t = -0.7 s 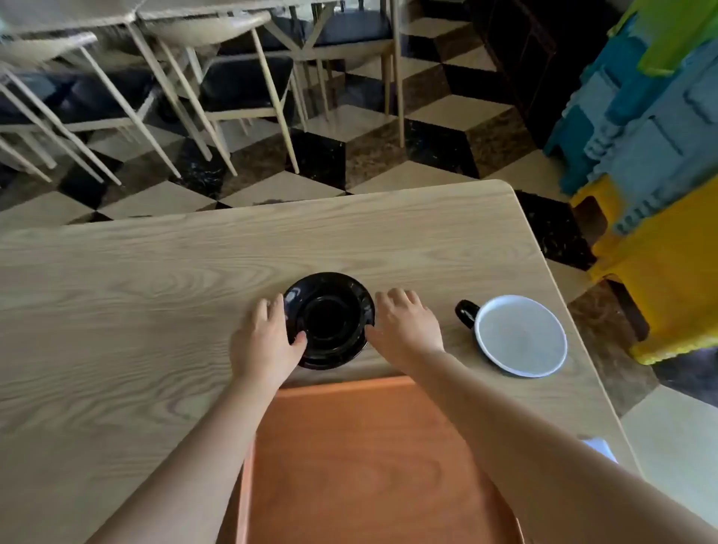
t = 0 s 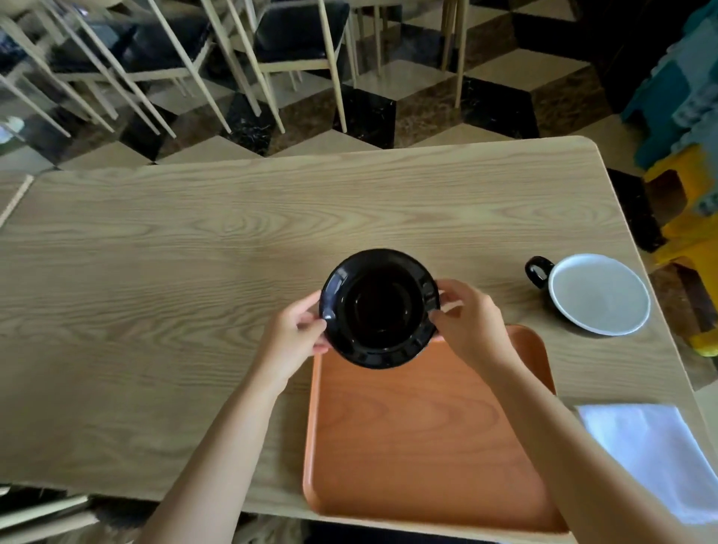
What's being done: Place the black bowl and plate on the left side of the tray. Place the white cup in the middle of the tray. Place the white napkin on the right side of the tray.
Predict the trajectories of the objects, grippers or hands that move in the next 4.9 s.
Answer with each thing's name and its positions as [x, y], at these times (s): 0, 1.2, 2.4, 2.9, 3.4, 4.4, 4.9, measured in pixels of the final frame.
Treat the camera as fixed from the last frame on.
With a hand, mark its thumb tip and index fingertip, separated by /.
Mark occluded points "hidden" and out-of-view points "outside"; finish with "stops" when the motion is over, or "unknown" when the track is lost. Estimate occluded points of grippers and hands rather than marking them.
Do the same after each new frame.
black bowl and plate stack: [379, 308] [366, 375] [358, 368] stops
white cup with black handle: [598, 295] [598, 295] [591, 294] [551, 302] [506, 356] [515, 350] [515, 350]
folded white napkin: [653, 460] [653, 460] [653, 460] [653, 460] [653, 460] [653, 460] [606, 443]
left hand: [320, 320]/[319, 285] [310, 387]/[295, 356] [567, 329]/[558, 286] [525, 347]/[509, 302] [491, 401]/[467, 357] [499, 400]/[489, 365] [596, 448]/[595, 389]
right hand: [435, 313]/[421, 289] [413, 385]/[414, 356] [583, 339]/[610, 292] [560, 352]/[579, 275] [525, 399]/[528, 311] [567, 405]/[569, 342] [669, 483]/[691, 451]

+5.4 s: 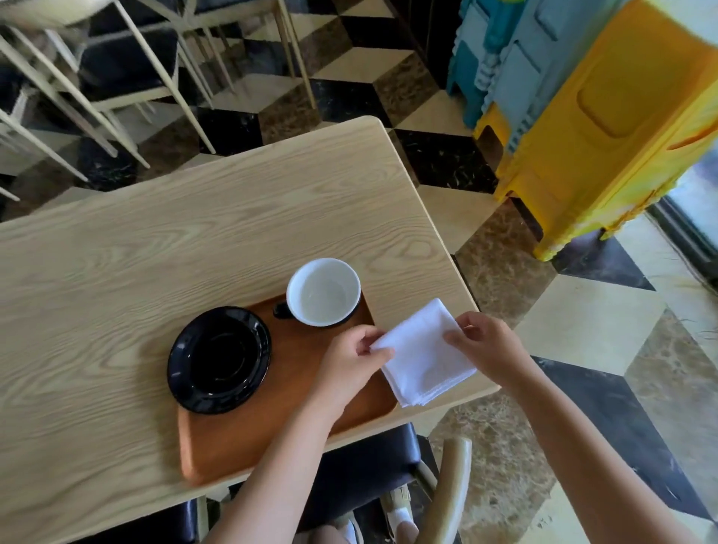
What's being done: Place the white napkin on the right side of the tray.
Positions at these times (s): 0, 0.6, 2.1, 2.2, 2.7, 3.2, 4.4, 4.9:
black bowl and plate stack: [219, 359] [219, 359] [217, 364] [216, 371] [211, 393] [203, 393] stops
white cup with black handle: [323, 292] [323, 292] [323, 292] [323, 292] [323, 292] [323, 292] [303, 308] [304, 308]
folded white napkin: [426, 353] [346, 380] [322, 389] [322, 389] [322, 389] [322, 389] [322, 389] [342, 380]
left hand: [390, 351]/[392, 339] [328, 407]/[316, 357] [212, 449]/[216, 405] [211, 460]/[215, 416] [208, 487]/[212, 437] [228, 385]/[224, 355] [278, 331]/[274, 302] [342, 423]/[351, 385]
right hand: [445, 333]/[452, 340] [375, 378]/[366, 345] [274, 419]/[262, 382] [272, 424]/[262, 388] [262, 446]/[261, 410] [297, 352]/[296, 332] [329, 304]/[319, 274] [367, 395]/[362, 364]

